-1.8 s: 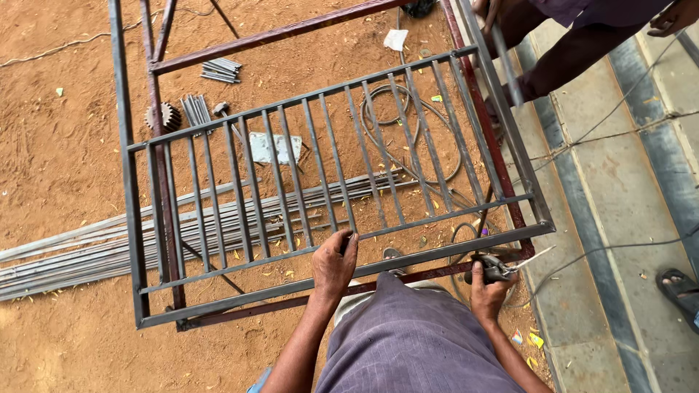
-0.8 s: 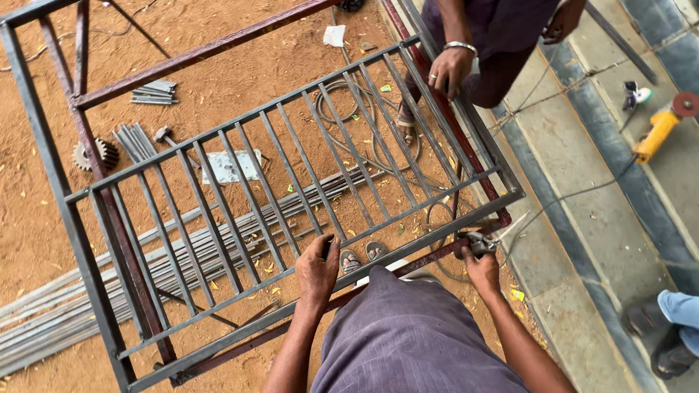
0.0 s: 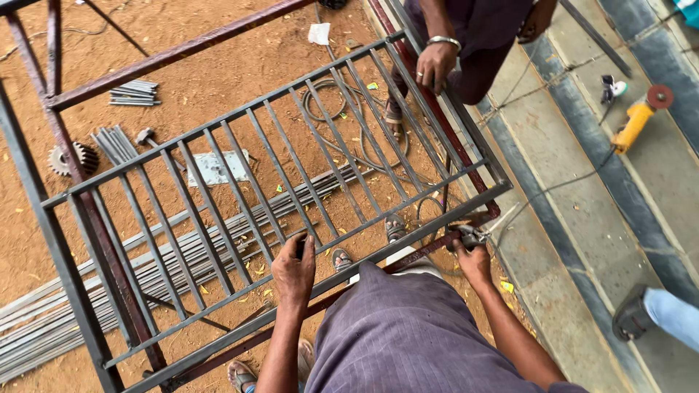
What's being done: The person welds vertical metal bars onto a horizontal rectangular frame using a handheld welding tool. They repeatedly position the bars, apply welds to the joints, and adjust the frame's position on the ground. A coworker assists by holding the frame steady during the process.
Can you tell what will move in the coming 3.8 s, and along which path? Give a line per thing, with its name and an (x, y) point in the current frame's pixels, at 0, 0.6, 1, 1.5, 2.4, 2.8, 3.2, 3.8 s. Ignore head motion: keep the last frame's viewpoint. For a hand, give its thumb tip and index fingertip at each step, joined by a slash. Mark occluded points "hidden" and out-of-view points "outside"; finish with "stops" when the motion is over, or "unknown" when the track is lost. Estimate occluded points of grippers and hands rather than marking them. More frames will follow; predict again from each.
black welding electrode holder: (467, 237) (480, 235) (480, 235) (480, 229) (504, 220) (585, 212) (531, 198) (552, 197)
left hand: (311, 239)/(303, 236) (300, 233)/(292, 229) (324, 231)/(317, 225) (324, 230)/(319, 224) (323, 222)/(317, 216) (342, 189)/(333, 188) (379, 150)/(361, 150) (376, 149)/(361, 161)
right hand: (453, 238)/(459, 238) (463, 236)/(467, 233) (463, 233)/(468, 227) (465, 228)/(469, 223) (491, 222)/(507, 215) (589, 207)/(591, 200) (539, 196)/(527, 190) (567, 203)/(551, 192)

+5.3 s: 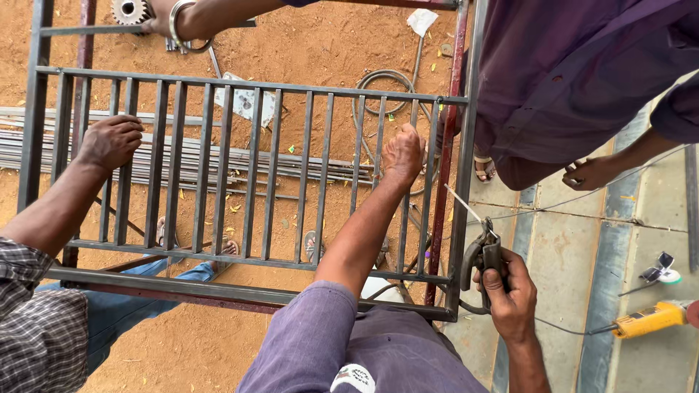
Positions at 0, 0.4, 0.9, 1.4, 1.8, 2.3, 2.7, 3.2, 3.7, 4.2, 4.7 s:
black welding electrode holder: (488, 260) (501, 259) (509, 282) (495, 287) (429, 253) (375, 166) (355, 81) (338, 107) (330, 122) stops
left hand: (416, 134)/(410, 140) (406, 152)/(391, 155) (332, 119)/(321, 122) (331, 118)/(319, 117) (334, 119)/(323, 120) (327, 122)/(320, 122) (322, 120)/(314, 121) (324, 126)/(318, 129) stops
right hand: (488, 267)/(490, 250) (498, 268)/(501, 252) (507, 282)/(510, 266) (493, 295)/(499, 273) (427, 258)/(439, 232) (370, 176)/(392, 147) (352, 89)/(363, 87) (311, 123)/(347, 101) (305, 145)/(341, 103) (308, 150)/(339, 106) (309, 152)/(342, 107)

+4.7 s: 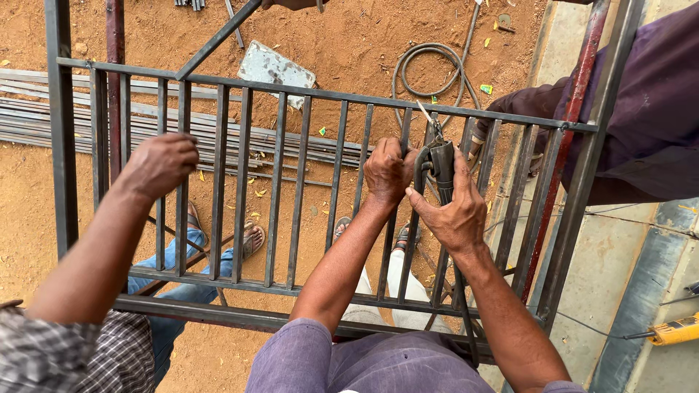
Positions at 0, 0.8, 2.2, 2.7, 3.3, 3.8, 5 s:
black welding electrode holder: (440, 169) (441, 168) (438, 170) (446, 171) (457, 172) (490, 177) (507, 188)
right hand: (410, 194)/(458, 149) (412, 193)/(458, 148) (411, 197)/(455, 148) (414, 193)/(462, 147) (422, 192)/(472, 149) (452, 193)/(503, 156) (465, 201)/(518, 166)

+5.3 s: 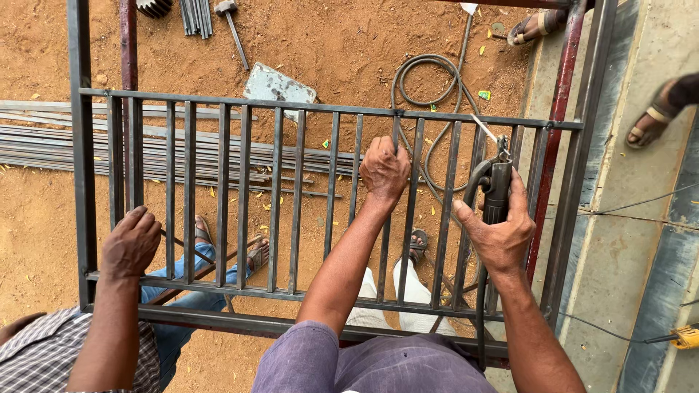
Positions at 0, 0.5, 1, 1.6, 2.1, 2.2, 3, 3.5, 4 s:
black welding electrode holder: (496, 189) (488, 189) (479, 192) (475, 192) (460, 175) (454, 173) (448, 173) stops
left hand: (395, 146)/(391, 152) (424, 161)/(410, 168) (419, 155)/(409, 161) (423, 158)/(409, 162) (421, 158)/(410, 161) (420, 157)/(410, 161) stops
right hand: (456, 204)/(507, 168) (451, 206)/(501, 169) (444, 209)/(491, 172) (439, 209)/(484, 170) (427, 197)/(474, 153) (423, 198)/(471, 152) (419, 197)/(462, 153) stops

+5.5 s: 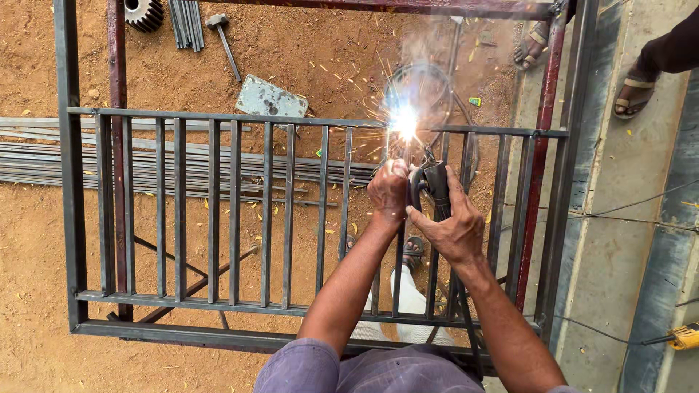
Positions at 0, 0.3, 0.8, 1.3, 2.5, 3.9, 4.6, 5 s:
black welding electrode holder: (435, 189) (441, 190) (456, 196) (558, 270) outside (573, 386) (555, 387) (546, 386)
left hand: (406, 166)/(401, 170) (416, 169)/(402, 174) (412, 169)/(403, 175) (413, 173)/(402, 174) (441, 257)/(446, 236) (423, 263)/(413, 245) (411, 267)/(404, 254) (413, 276)/(400, 259)
right hand: (410, 212)/(451, 165) (413, 212)/(457, 169) (425, 214)/(471, 172) (520, 279)/(564, 243) outside (537, 353)/(557, 360) (509, 361)/(540, 359) (498, 361)/(538, 352)

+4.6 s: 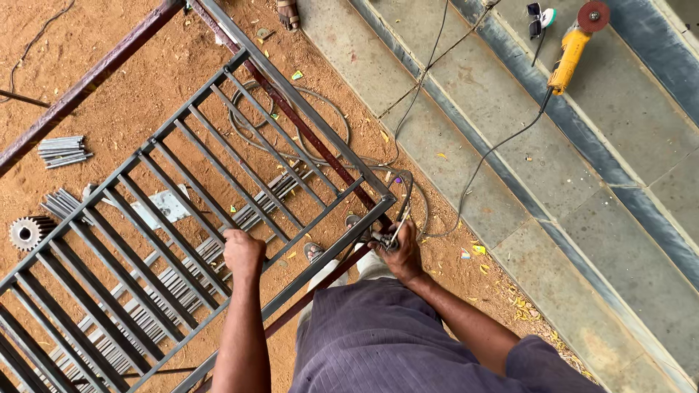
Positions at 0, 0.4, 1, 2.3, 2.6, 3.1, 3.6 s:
left hand: (246, 243)/(232, 238) (250, 248)/(227, 244) (254, 242)/(237, 240) (266, 233)/(247, 226) (233, 262)/(230, 254) (241, 338)/(248, 336) (247, 319)/(248, 316)
right hand: (369, 248)/(393, 225) (367, 255)/(392, 221) (389, 254)/(405, 218) (380, 86)/(364, 60) (355, 55)/(352, 13) (246, 132)/(255, 117) outside

